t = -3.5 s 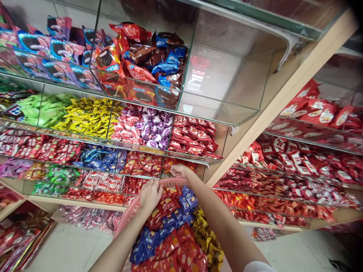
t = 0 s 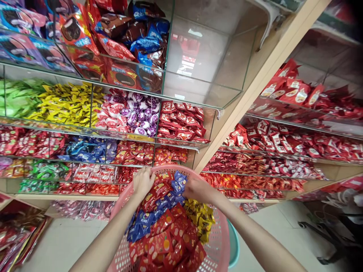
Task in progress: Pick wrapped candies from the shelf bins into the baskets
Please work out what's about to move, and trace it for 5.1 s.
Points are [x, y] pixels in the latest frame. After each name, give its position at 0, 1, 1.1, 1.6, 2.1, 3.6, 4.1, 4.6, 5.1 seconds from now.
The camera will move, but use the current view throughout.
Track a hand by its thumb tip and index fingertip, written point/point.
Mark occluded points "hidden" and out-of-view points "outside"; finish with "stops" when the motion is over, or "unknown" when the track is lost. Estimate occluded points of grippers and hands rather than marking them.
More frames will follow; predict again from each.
pink plastic basket of candies: [170, 229] [166, 221] [171, 223] [169, 231] [169, 231] [168, 223] [170, 226] stops
right hand: [184, 194]/[188, 199] [160, 158]/[159, 154] [162, 158]/[159, 152] [170, 237]/[166, 218] outside/[168, 261] unknown

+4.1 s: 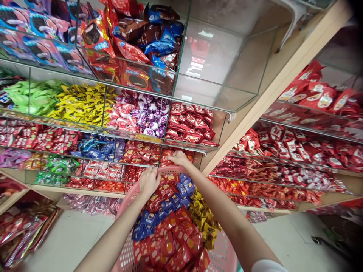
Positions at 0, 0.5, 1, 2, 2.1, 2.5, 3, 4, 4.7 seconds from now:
pink plastic basket of candies: [175, 229] [173, 230] [174, 231] [174, 221] [173, 220] [171, 215] [170, 217] [173, 225] [174, 224]
right hand: [167, 158]/[172, 158] [158, 217]/[163, 201] [140, 270]/[147, 242] [172, 159]/[174, 159] [172, 159]/[173, 159] [167, 163]/[168, 161] [163, 162]/[164, 160] [164, 166]/[166, 167] [171, 154]/[169, 155]

